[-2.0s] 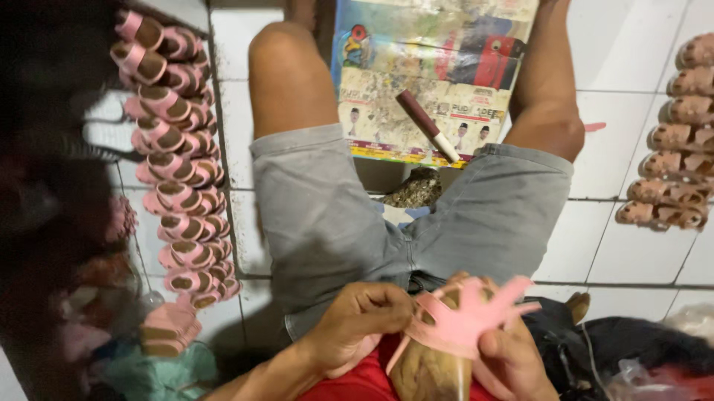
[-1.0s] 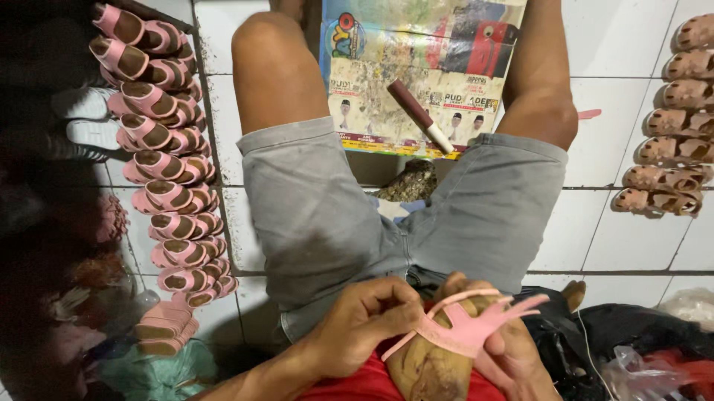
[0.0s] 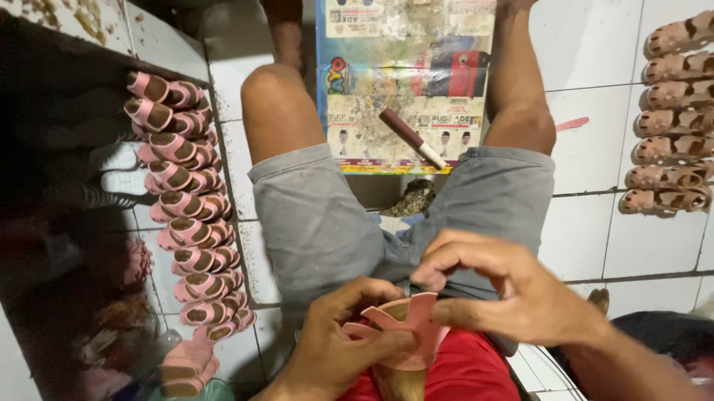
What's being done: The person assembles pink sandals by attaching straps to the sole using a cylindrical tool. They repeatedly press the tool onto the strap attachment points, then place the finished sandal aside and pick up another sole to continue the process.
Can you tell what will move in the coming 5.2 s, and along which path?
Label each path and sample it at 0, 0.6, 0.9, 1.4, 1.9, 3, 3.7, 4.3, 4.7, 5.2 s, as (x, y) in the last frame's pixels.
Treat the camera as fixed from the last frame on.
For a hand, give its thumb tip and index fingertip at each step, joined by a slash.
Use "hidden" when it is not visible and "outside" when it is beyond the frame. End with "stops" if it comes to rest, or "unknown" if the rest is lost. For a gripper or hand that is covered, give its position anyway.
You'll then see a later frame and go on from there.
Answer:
pink sandal on a brown shoe last: (399, 345) (415, 366) (409, 357) (412, 360) hidden (409, 380) (407, 329) (406, 296) (400, 332) (424, 378)
left hand: (406, 341)/(402, 305) (412, 367)/(399, 303) (401, 374)/(395, 327) (407, 381)/(405, 344) outside/(410, 387) (400, 399)/(392, 364) (356, 262)/(356, 244) (383, 303)/(384, 272) (378, 340)/(390, 307) (411, 381)/(410, 341)
right hand: (439, 323)/(419, 285) (420, 311)/(435, 316) (439, 308)/(428, 291) (446, 316)/(428, 321) (464, 397)/(450, 387) (426, 373)/(425, 351) (484, 223)/(466, 212) (436, 270)/(430, 267) (428, 298)/(429, 306) (462, 367)/(362, 283)

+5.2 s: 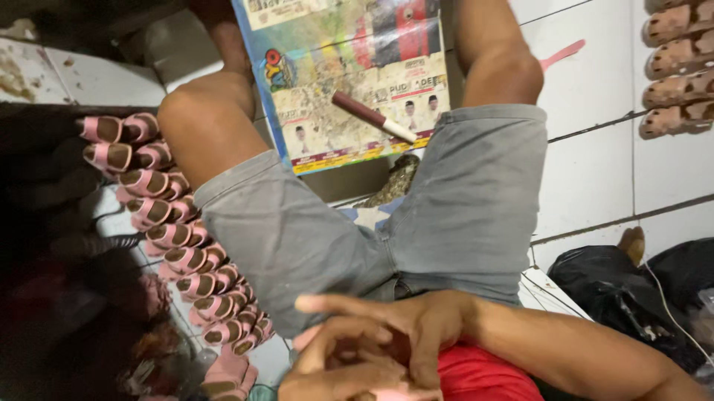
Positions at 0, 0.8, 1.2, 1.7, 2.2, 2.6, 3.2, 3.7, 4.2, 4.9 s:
pink sandal on a brown shoe last: (396, 393) (386, 355) (392, 373) (412, 360) (432, 346) (425, 365) (415, 343) (418, 366) (407, 323) (326, 48)
left hand: (391, 393)/(383, 349) (388, 372)/(378, 326) (391, 386)/(385, 339) (417, 390)/(409, 385) (403, 374)/(385, 350) (384, 352)/(391, 342) (371, 360)/(375, 342) (384, 356)/(384, 358) (383, 294)/(394, 269) (355, 57)/(326, 9)
right hand: (429, 380)/(313, 300) (415, 308)/(420, 315) (420, 331)/(425, 338) outside/(362, 296) (459, 353)/(436, 298) (465, 369)/(435, 320) (434, 356)/(414, 310) (435, 375)/(414, 336) (438, 330)/(427, 257) (567, 42)/(579, 50)

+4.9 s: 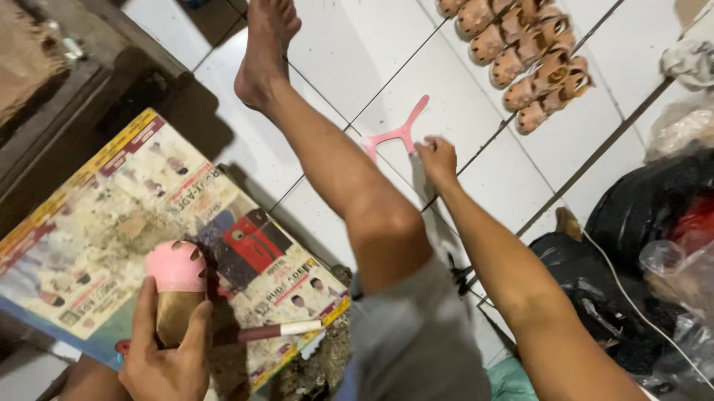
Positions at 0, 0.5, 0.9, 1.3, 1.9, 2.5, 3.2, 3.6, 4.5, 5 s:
pink sandal on a brown shoe last: (178, 290) (174, 273) (171, 273) (171, 273) (171, 273) (171, 273) (183, 399) outside outside outside
pink branched heel strap: (402, 131) (390, 122) (383, 285) outside outside (373, 377) outside outside outside outside
left hand: (208, 309)/(148, 284) (210, 322)/(154, 308) (325, 381)/(330, 357) outside outside outside/(215, 393) outside/(161, 390) outside outside outside
right hand: (408, 133)/(423, 126) (389, 94)/(396, 88) (452, 274)/(421, 261) outside outside outside outside outside outside outside

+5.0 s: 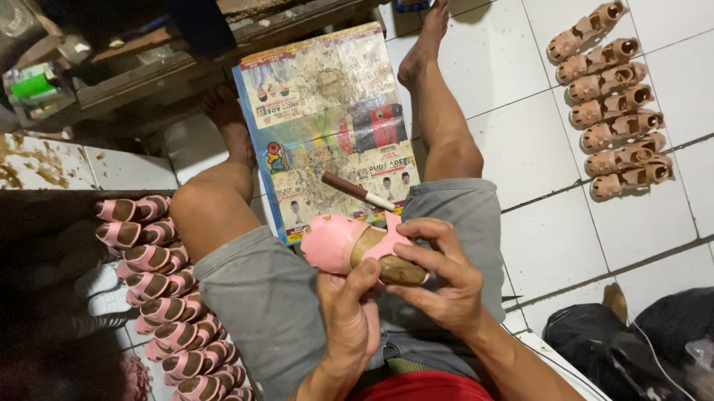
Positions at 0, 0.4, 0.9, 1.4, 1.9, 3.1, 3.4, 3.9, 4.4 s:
pink sandal on a brown shoe last: (359, 250) (363, 241) (359, 248) (376, 193) (262, 267) (264, 269) (274, 280) (286, 299) (294, 299)
pink branched heel strap: (386, 243) (378, 247) (385, 251) (390, 223) (263, 267) (260, 267) (275, 285) (286, 315) (292, 313)
left hand: (367, 264)/(363, 235) (338, 245)/(360, 229) (382, 288)/(362, 243) (385, 237)/(365, 226) (268, 278)/(263, 266) (275, 280)/(273, 269) (280, 302)/(266, 279) (289, 324)/(273, 319) (290, 333)/(271, 326)
right hand: (391, 289)/(398, 247) (394, 270)/(398, 232) (398, 274)/(406, 241) (414, 225)/(402, 209) (283, 276)/(263, 246) (268, 267)/(273, 256) (273, 293)/(261, 242) (291, 307)/(277, 261) (284, 282)/(282, 273)

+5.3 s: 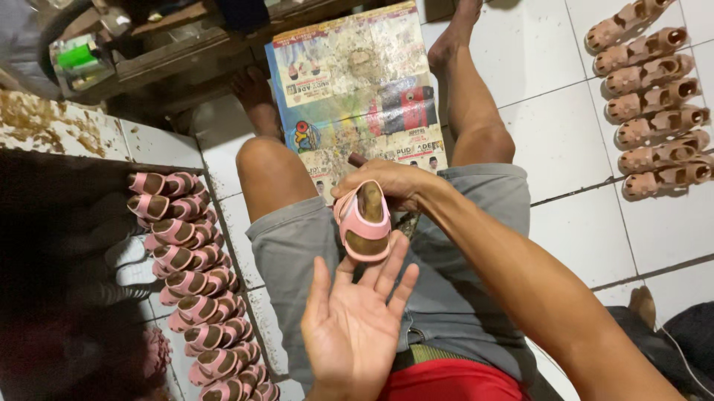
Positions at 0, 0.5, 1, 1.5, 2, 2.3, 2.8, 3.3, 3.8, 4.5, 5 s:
pink sandal on a brown shoe last: (364, 219) (361, 248) (299, 240) (295, 245) (291, 251) (301, 233) (371, 204) (385, 232) (392, 277) (394, 298) (406, 302)
pink branched heel strap: (364, 228) (361, 265) (292, 257) (295, 258) (292, 264) (297, 260) (366, 241) (382, 267) (398, 306) (401, 329) (405, 335)
left hand: (315, 260)/(366, 232) (333, 262)/(379, 253) (293, 265)/(269, 266) (297, 271)/(272, 269) (298, 270)/(276, 270) (303, 270)/(274, 256) (365, 251)/(336, 187) (387, 258)/(359, 208) (370, 265)/(384, 245) (375, 275)/(396, 277) (398, 286)/(404, 285)
right hand: (339, 188)/(341, 202) (345, 216)/(370, 193) (304, 234)/(284, 205) (288, 234)/(280, 222) (311, 265)/(276, 244) (343, 228)/(321, 206) (399, 224)/(373, 188) (402, 256)/(390, 219) (400, 270)/(389, 240) (407, 277)/(386, 248) (416, 286)/(404, 278)

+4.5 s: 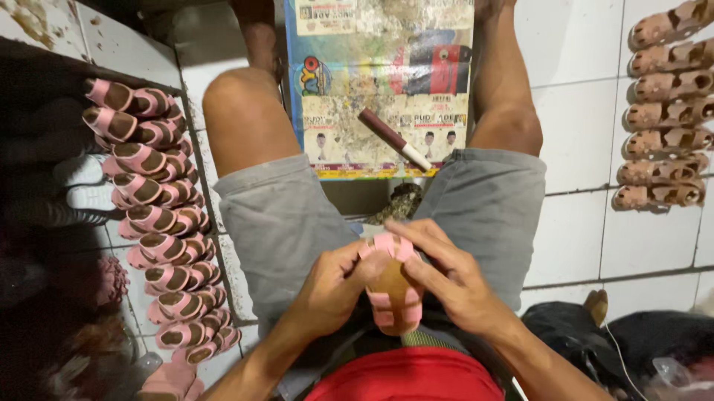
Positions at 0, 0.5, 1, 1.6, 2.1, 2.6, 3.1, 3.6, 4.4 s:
pink sandal on a brown shoe last: (393, 283) (406, 289) (410, 279) (365, 196) (400, 229) (398, 222) (381, 224) (279, 219) (266, 166)
pink branched heel strap: (395, 316) (399, 324) (393, 255) (361, 177) (405, 229) (398, 235) (387, 195) (287, 254) (277, 198)
maroon and white cylindrical tool: (394, 138) (394, 138) (394, 138) (394, 138) (394, 138) (394, 138) (394, 138) (384, 131) (339, 172)
left hand: (377, 255)/(395, 258) (403, 273)/(405, 270) (370, 246)/(374, 203) (312, 165)/(379, 136) (414, 271)/(348, 195) (409, 265)/(381, 211) (389, 251)/(350, 186) (200, 181)/(283, 140) (256, 120)/(283, 122)
right hand: (412, 263)/(392, 226) (418, 274)/(406, 262) (432, 300)/(426, 267) (410, 267)/(403, 274) (434, 202)/(405, 200) (399, 169)/(376, 187) (389, 176)/(380, 174) (393, 151)/(392, 133) (354, 191)/(333, 165)

